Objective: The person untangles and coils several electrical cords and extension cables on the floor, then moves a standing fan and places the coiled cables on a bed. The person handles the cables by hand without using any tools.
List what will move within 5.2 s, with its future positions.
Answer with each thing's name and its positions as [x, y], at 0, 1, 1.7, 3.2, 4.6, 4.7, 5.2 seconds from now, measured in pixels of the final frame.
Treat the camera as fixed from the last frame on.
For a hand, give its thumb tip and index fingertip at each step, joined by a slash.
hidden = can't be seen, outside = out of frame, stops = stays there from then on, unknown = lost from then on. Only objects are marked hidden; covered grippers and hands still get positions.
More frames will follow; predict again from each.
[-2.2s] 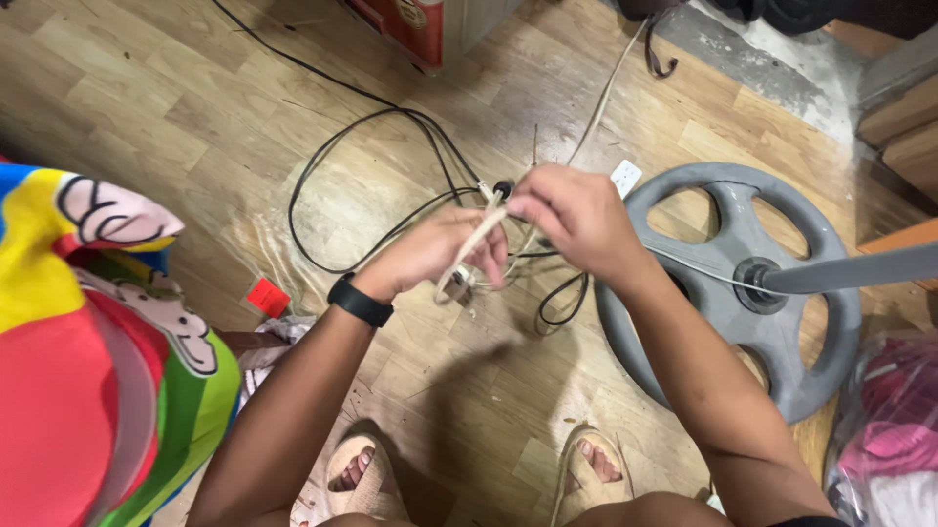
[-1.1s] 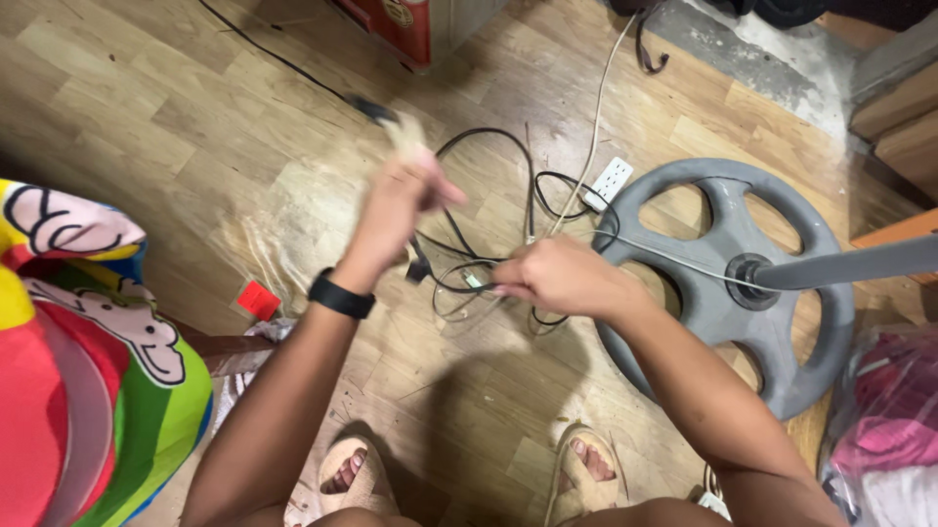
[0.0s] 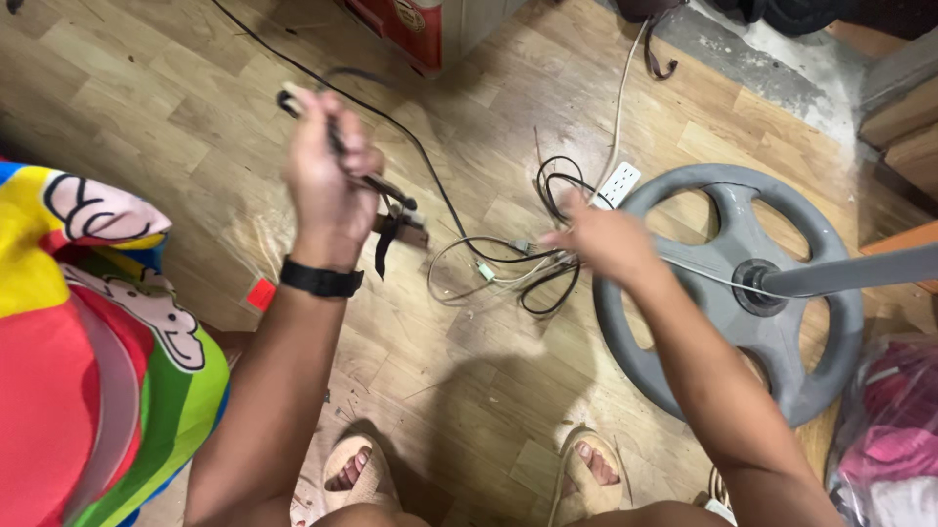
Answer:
black and beige extension cord bundle: [359, 168] [402, 196] [475, 250] [508, 221] [510, 187] [507, 188] [478, 184]
left hand: [299, 96]/[333, 114] [305, 97]/[332, 102] [471, 197]/[485, 224] [493, 198]/[498, 216] [439, 151]/[450, 181] [428, 152]/[442, 181] [394, 152]/[415, 179]
right hand: [556, 238]/[571, 216] [549, 214]/[550, 222] [555, 211]/[561, 196] [528, 226]/[524, 183] [543, 203]/[524, 204] [551, 219]/[520, 220] [513, 214]/[492, 187]

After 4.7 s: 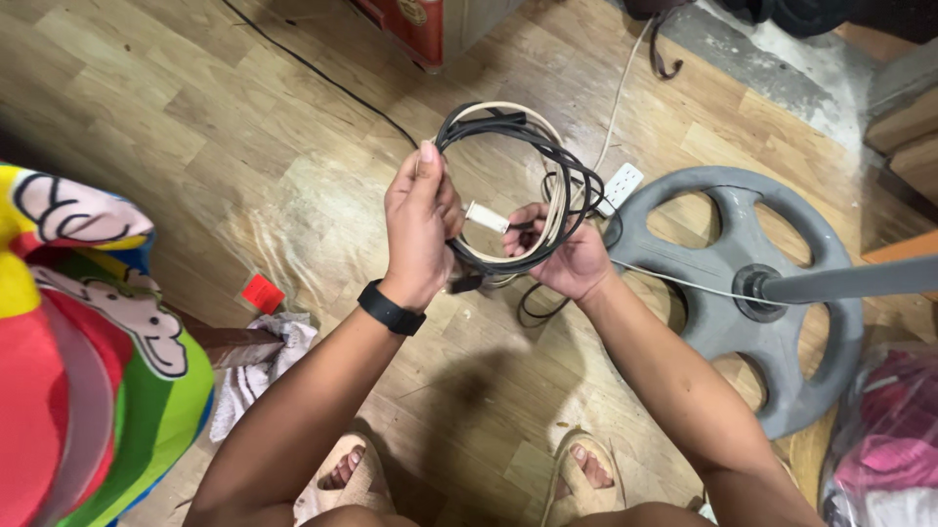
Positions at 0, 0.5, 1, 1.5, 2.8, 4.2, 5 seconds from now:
black and beige extension cord bundle: [506, 187] [477, 182] [452, 196] [584, 226] [711, 514] [689, 501] [689, 501]
white power strip with black cord: [620, 187] [620, 187] [620, 187] [620, 187] [620, 187] [609, 190] [602, 194]
left hand: [426, 149]/[439, 179] [391, 148]/[413, 175] [401, 155]/[414, 169] [571, 198]/[578, 213] [581, 288]/[579, 288] [428, 183]/[439, 176] [268, 112]/[257, 98]
right hand: [551, 219]/[520, 220] [512, 214]/[492, 186] [488, 276]/[499, 268] [550, 321]/[607, 272] outside/[720, 517] [503, 333]/[510, 290] [587, 392]/[593, 386]

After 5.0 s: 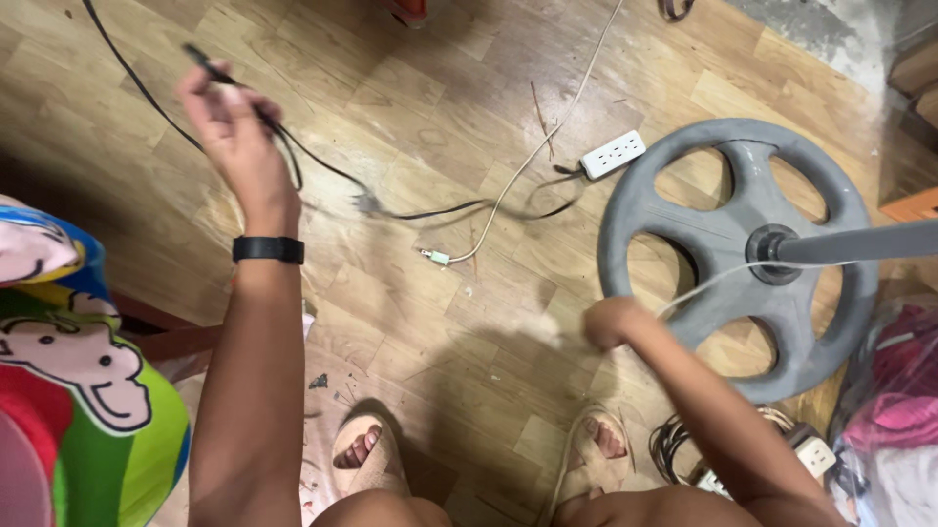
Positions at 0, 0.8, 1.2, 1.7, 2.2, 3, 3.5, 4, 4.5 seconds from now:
left hand: [235, 83]/[221, 68] [235, 137]/[215, 116] [683, 208]/[727, 113] unknown
right hand: [597, 358]/[603, 351] [873, 344]/[855, 339] [776, 198]/[754, 191] outside unknown

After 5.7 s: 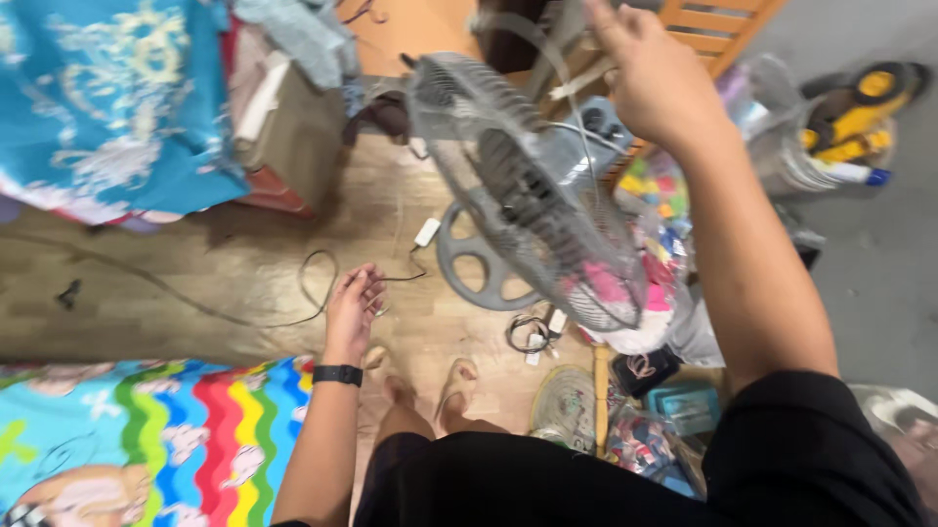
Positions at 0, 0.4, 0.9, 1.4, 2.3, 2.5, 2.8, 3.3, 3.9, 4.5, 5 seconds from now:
white power strip with black cord: [427, 231] [427, 231] [427, 231] [427, 231] [427, 231] [427, 231] [439, 236] [428, 236] [363, 235] [239, 319] [270, 331]
gray standing fan: [528, 198] [521, 194] [538, 190] [553, 171] [526, 222] stops
left hand: [360, 276]/[367, 269] [281, 301]/[292, 295] [304, 266]/[314, 261] [262, 307]/[272, 302] [363, 298]/[362, 298] [376, 316]/[374, 317] [382, 333]/[380, 333] [373, 318]/[371, 319] [374, 318]/[359, 307] [285, 341]/[290, 345] [268, 394]/[297, 395]
right hand: [611, 77]/[590, 5] [490, 236]/[539, 147] [510, 224]/[567, 160] [520, 180]/[579, 116] [430, 280]/[429, 280] [428, 277]/[419, 271] [476, 298]/[481, 298] [409, 313]/[403, 304] [382, 313]/[381, 310] [361, 120]/[358, 128] [339, 258]/[347, 258]

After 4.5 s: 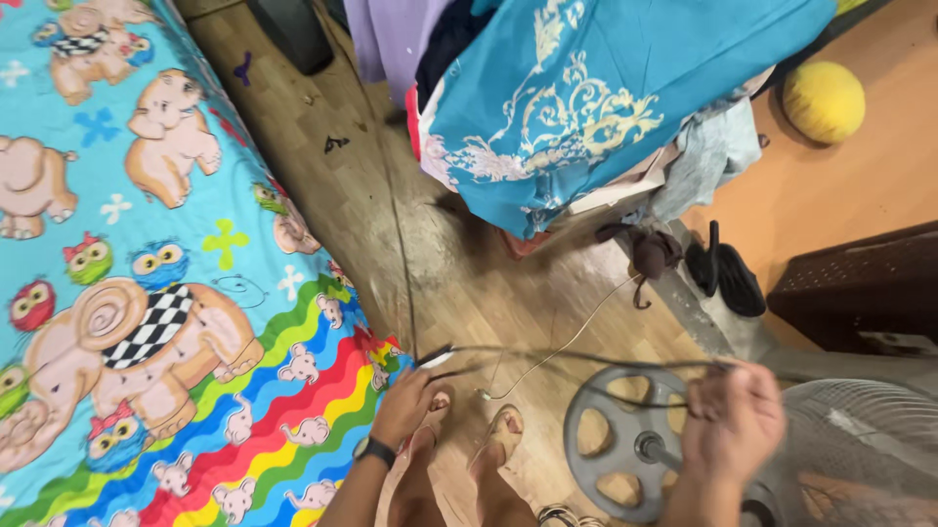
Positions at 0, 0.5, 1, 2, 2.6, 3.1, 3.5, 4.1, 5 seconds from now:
white power strip with black cord: [437, 357] [435, 367] [525, 412] [518, 284] [425, 249] [253, 167] [259, 82] outside [211, 34]
gray carrying case with handle: [296, 32] [296, 32] [296, 32] [296, 32] [296, 32] [296, 32] [296, 32] [296, 32] [321, 43]
left hand: [434, 384]/[431, 384] [384, 416]/[398, 438] [485, 373]/[483, 369] [547, 324]/[550, 313] [457, 295]/[428, 262] [355, 199]/[347, 192] [183, 86]/[213, 99] outside [226, 36]/[234, 57]
right hand: [732, 372]/[720, 373] [534, 365]/[536, 366] [584, 367]/[584, 376] [535, 300]/[552, 291] [444, 262]/[443, 256] outside outside outside outside

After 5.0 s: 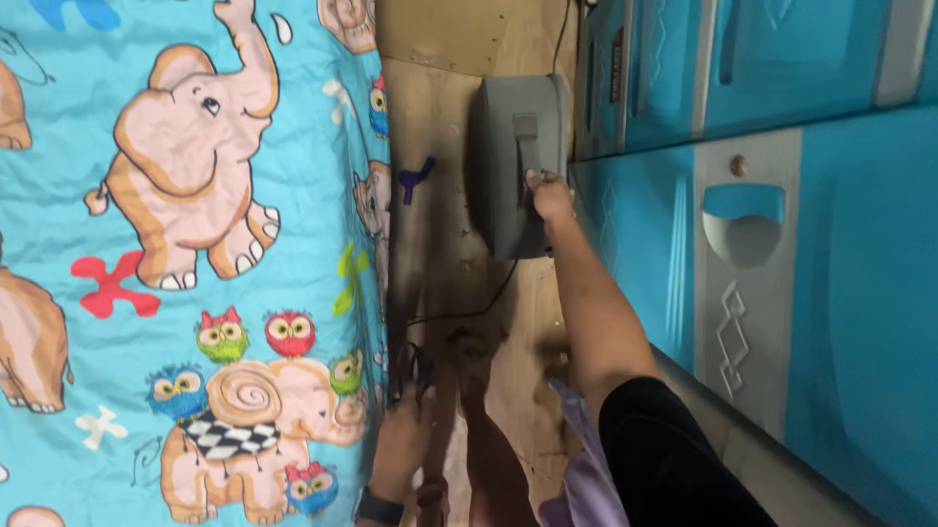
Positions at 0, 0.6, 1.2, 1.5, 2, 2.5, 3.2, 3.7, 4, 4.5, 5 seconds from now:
white power strip with black cord: [410, 366] [431, 416] outside outside outside outside outside outside outside outside outside
gray carrying case with handle: [520, 164] [498, 333] outside outside outside outside outside outside outside outside outside
left hand: [429, 395]/[420, 394] outside/[406, 520] outside outside outside outside outside outside outside outside outside
right hand: [526, 179]/[537, 180] [528, 385]/[535, 401] outside outside outside outside outside outside outside outside outside

